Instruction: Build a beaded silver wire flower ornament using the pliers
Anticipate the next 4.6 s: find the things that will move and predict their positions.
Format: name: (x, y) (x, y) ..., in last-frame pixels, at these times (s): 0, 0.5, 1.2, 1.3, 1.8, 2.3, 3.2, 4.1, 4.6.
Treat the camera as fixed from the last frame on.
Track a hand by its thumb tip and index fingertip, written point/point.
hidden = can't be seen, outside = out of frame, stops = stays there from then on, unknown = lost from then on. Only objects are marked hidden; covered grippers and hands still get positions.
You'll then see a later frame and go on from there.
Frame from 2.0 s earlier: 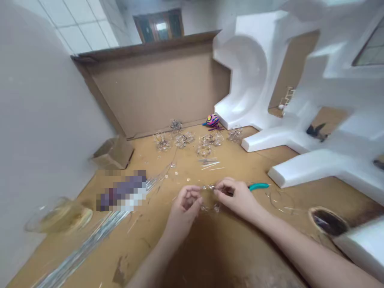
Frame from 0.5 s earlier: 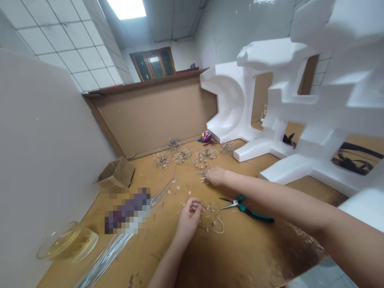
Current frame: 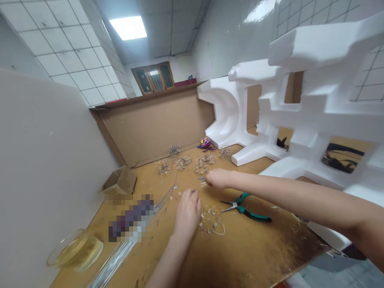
teal-handled pliers: (240, 206) (240, 206) (240, 206) (240, 206) (240, 206) (238, 203) (235, 193) stops
short silver wire piece: (204, 183) (207, 197) (210, 200) (211, 204) (214, 206) (212, 208) (210, 211) stops
left hand: (200, 198)/(203, 193) (208, 198)/(206, 203) (210, 201)/(208, 204) (212, 201)/(210, 205) (214, 206)/(214, 210) (212, 203)/(212, 207) (208, 203)/(210, 206) (209, 203)/(209, 208) (210, 204)/(208, 209)
right hand: (215, 185)/(212, 188) (213, 198)/(212, 201) (212, 201)/(212, 201) (212, 203)/(214, 203) (224, 203)/(222, 196) (249, 210)/(240, 200) (238, 189)/(235, 186) (237, 189)/(232, 186) (237, 188)/(232, 187)

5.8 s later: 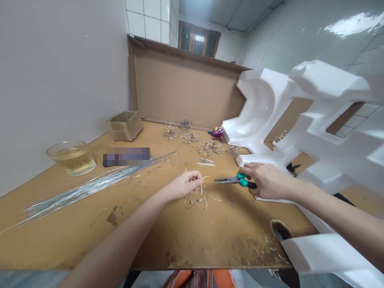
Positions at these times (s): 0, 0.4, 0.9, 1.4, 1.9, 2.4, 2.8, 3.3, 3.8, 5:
teal-handled pliers: (241, 181) (231, 185) (230, 184) (229, 183) (228, 183) (234, 178) (232, 183) (230, 187) (232, 188) (238, 181)
short silver wire piece: (203, 178) (205, 176) (205, 175) (205, 175) (205, 176) (198, 173) (196, 168) (201, 173) stops
left hand: (208, 181)/(201, 187) (206, 177)/(199, 183) (206, 177)/(198, 183) (207, 177)/(199, 183) (206, 177)/(199, 183) (203, 174)/(196, 180) (198, 167)/(195, 173) (204, 174)/(200, 181) (204, 175)/(200, 182) (202, 172)/(197, 178)
right hand: (254, 184)/(245, 180) (239, 182)/(233, 177) (238, 179)/(232, 174) (237, 180)/(230, 174) (237, 179)/(230, 176) (241, 184)/(233, 172) (243, 197)/(225, 192) (242, 202)/(223, 198) (244, 203)/(224, 199) (244, 191)/(235, 181)

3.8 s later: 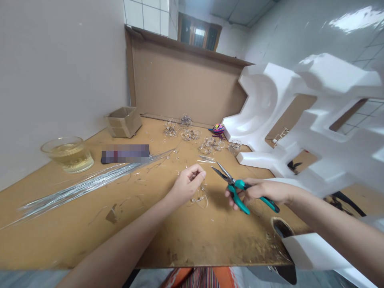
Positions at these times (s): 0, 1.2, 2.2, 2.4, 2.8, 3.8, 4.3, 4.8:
teal-handled pliers: (235, 186) (241, 179) (235, 187) (239, 192) (238, 191) (243, 169) stops
short silver wire piece: (203, 172) (200, 172) (205, 184) (210, 191) (202, 176) (207, 175) (205, 181) (200, 183)
left hand: (206, 173)/(202, 180) (203, 170)/(198, 176) (207, 178)/(203, 184) (210, 183)/(207, 191) (205, 172)/(202, 179) (205, 179)/(202, 185) (204, 180)/(199, 188) (197, 185)/(196, 187)
right hand: (247, 202)/(227, 197) (246, 190)/(237, 180) (248, 186)/(240, 185) (256, 200)/(249, 199) (249, 202)/(240, 196) (209, 175)/(206, 176) (208, 182)/(202, 178) (213, 177)/(209, 179)

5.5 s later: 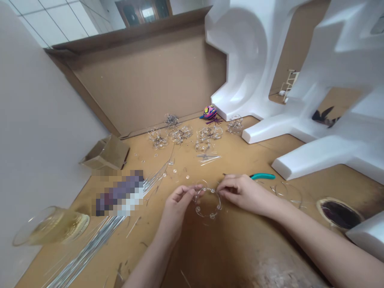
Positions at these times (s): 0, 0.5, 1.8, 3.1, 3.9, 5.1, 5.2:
left hand: (195, 189)/(193, 197) (192, 188)/(192, 195) (194, 189)/(197, 192) (195, 191)/(198, 192) (194, 189)/(198, 192) (198, 191)/(201, 193) (198, 191)/(201, 193)
right hand: (223, 192)/(218, 196) (221, 183)/(221, 187) (217, 189)/(220, 194) (224, 178)/(225, 183) (219, 186)/(221, 191) (221, 182)/(220, 186) (221, 183)/(221, 187)

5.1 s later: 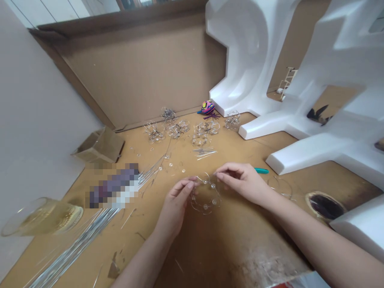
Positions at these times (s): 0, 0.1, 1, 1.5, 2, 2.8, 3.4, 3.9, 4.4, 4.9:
beaded silver wire flower ring: (205, 196) (205, 197) (207, 203) (210, 203) (210, 208) (209, 214) (208, 205) (212, 205) (217, 207) (219, 209)
left hand: (193, 184)/(196, 186) (193, 184)/(196, 186) (197, 186)/(200, 189) (202, 190)/(201, 188) (203, 190)/(203, 191) (200, 193)/(202, 191) (192, 187)/(192, 186) (199, 192)/(201, 190) (202, 195)/(208, 192) (204, 198)/(210, 196)
right hand: (216, 176)/(215, 179) (216, 176)/(215, 180) (214, 187)/(209, 191) (216, 186)/(212, 189) (215, 189)/(210, 192) (210, 189)/(208, 184) (207, 191)/(209, 188) (212, 189)/(214, 189) (219, 191)/(212, 188) (219, 194)/(216, 191)

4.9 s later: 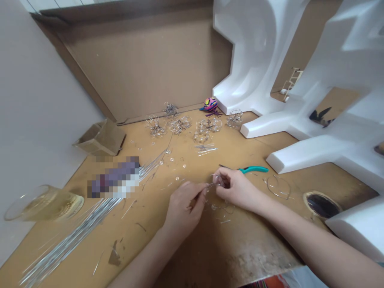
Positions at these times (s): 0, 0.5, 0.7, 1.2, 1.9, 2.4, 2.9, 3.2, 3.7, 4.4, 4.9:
beaded silver wire flower ring: (219, 203) (217, 202) (215, 200) (215, 197) (215, 195) (211, 188) (210, 185) (210, 184) (214, 186) (215, 182) (217, 181)
left hand: (205, 192)/(210, 190) (203, 189)/(207, 187) (202, 186)/(205, 187) (202, 185)/(204, 185) (201, 187)/(204, 188) (197, 178)/(196, 180) (195, 176)/(193, 177) (194, 176)/(193, 176) (200, 181)/(200, 183) (193, 178)/(192, 178) (201, 183)/(195, 187)
right hand: (220, 189)/(217, 186) (220, 189)/(212, 184) (217, 186)/(210, 179) (215, 184)/(211, 176) (216, 185)/(210, 172) (219, 168)/(216, 165) (221, 167)/(216, 162) (219, 170)/(215, 163) (221, 175)/(215, 167) (226, 171)/(218, 161) (227, 169)/(220, 160)

